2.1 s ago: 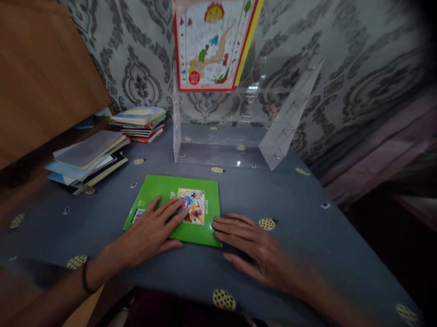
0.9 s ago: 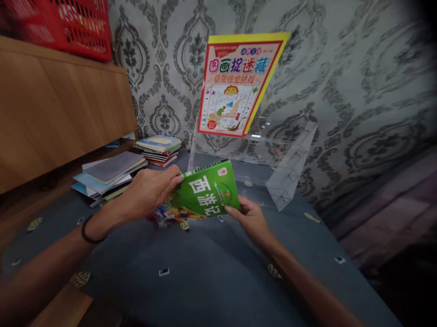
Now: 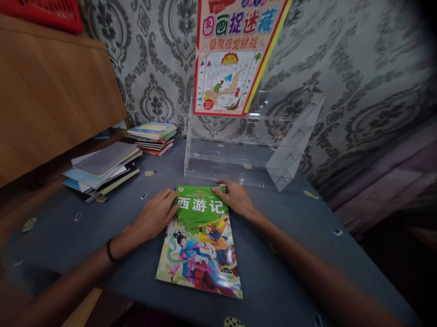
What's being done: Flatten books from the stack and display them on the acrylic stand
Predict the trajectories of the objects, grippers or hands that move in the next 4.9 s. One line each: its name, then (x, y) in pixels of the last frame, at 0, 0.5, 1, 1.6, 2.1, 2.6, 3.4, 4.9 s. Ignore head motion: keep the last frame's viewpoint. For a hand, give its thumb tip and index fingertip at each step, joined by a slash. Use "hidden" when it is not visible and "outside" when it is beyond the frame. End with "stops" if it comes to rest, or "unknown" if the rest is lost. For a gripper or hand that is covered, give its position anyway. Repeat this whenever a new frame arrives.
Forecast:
green illustrated storybook: (200, 236) (199, 233) (199, 233) (199, 233) (199, 233) (199, 233) (199, 233) (214, 219)
left hand: (176, 204)/(178, 202) (177, 208)/(182, 199) (178, 208)/(181, 199) (205, 204)/(211, 200) (205, 204)/(212, 198) (204, 204)/(211, 197) (203, 204)/(210, 198) (186, 177)/(185, 174)
right hand: (211, 188)/(215, 186) (163, 208)/(165, 189) (196, 207)/(195, 188) (227, 244)/(209, 223) (227, 217)/(211, 205) (229, 247)/(211, 228) outside/(155, 280) (238, 229)/(231, 209)

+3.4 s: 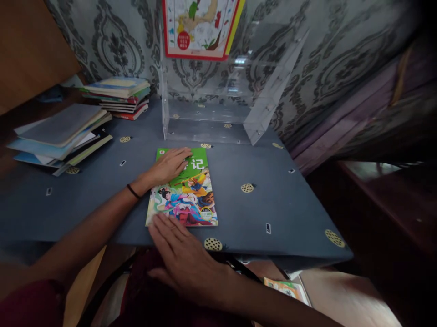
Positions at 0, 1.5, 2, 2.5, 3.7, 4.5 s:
green illustrated storybook: (182, 185) (195, 169) (187, 166) (191, 156) (201, 121) (203, 131)
left hand: (186, 162)/(193, 157) (164, 131)/(164, 130) (137, 145)/(140, 142) (149, 149)/(155, 152) unknown
right hand: (147, 274)/(147, 226) (217, 175)/(211, 161) (219, 167)/(207, 158) (226, 157)/(212, 154) (226, 122)/(220, 131) (225, 134)/(215, 139)

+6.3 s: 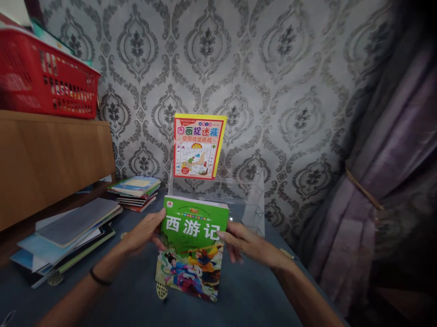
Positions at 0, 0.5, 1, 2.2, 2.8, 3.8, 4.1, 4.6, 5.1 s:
green illustrated storybook: (193, 249) (201, 186) (208, 142) (196, 161) (195, 168) stops
left hand: (170, 210)/(177, 225) (171, 148)/(178, 167) (175, 111)/(188, 127) (175, 142)/(182, 154) (175, 147)/(181, 159) (178, 170)/(174, 164) (177, 170)/(173, 164) (175, 168)/(174, 167) (176, 171)/(173, 166)
right hand: (216, 234)/(218, 244) (230, 174)/(228, 176) (236, 131)/(232, 130) (215, 155)/(215, 154) (213, 160)/(212, 159) (213, 171)/(215, 166) (212, 174)/(213, 171) (212, 176)/(213, 179) (211, 177)/(214, 180)

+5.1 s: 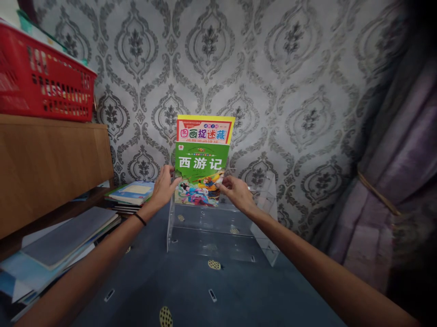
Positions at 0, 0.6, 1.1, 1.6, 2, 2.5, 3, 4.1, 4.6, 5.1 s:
gray notebook: (72, 235) (72, 235) (72, 235) (72, 235) (72, 235) (72, 235) (81, 231) outside (173, 326) outside
left hand: (178, 178)/(175, 172) (179, 180)/(175, 173) (180, 181)/(174, 172) (181, 182)/(175, 172) (181, 184)/(175, 173) (135, 212)/(131, 205) (87, 238)/(77, 231) outside (159, 318)/(176, 294) (148, 316)/(161, 291)
right hand: (217, 184)/(220, 186) (216, 186)/(221, 188) (217, 187)/(221, 188) (217, 189)/(220, 189) (219, 191)/(221, 192) (224, 237)/(222, 231) (197, 294)/(191, 294) (206, 298)/(197, 295) outside/(165, 291) outside/(176, 298)

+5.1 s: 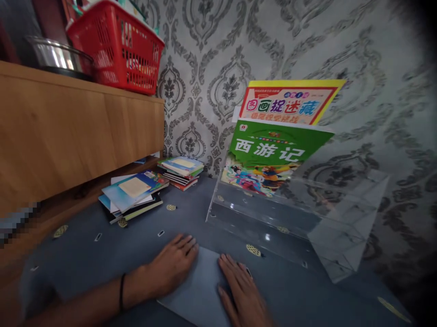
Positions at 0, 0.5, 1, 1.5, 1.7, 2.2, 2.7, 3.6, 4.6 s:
gray notebook: (201, 289) (203, 290) (204, 287) (211, 318) (219, 325) (217, 318) stops
left hand: (189, 262)/(200, 250) (181, 258)/(190, 248) (181, 256)/(188, 247) (189, 292)/(175, 294) (200, 291)/(192, 293) (202, 260)/(209, 252) (207, 271)/(214, 264) outside (170, 285)/(198, 310)
right hand: (220, 288)/(213, 260) (226, 294)/(222, 266) (228, 300)/(224, 275) (253, 307)/(242, 297) (241, 295)/(227, 279) (206, 283)/(211, 255) (243, 302)/(237, 272) (243, 303)/(236, 274) outside

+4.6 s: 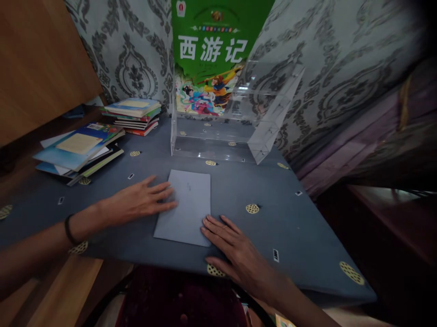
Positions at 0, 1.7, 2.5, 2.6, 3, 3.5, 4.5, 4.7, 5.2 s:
gray notebook: (186, 206) (196, 164) (214, 30) (214, 35) (213, 49) (211, 47) (214, 36) (213, 36) (215, 42)
left hand: (151, 204)/(176, 207) (183, 164)/(189, 165) (181, 45)/(169, 58) (182, 50)/(169, 61) (185, 60)/(172, 71) (185, 58)/(173, 69) (187, 51)/(178, 65) (187, 51)/(176, 63) (188, 55)/(178, 65)
right hand: (206, 256)/(198, 231) (212, 169)/(208, 175) unknown

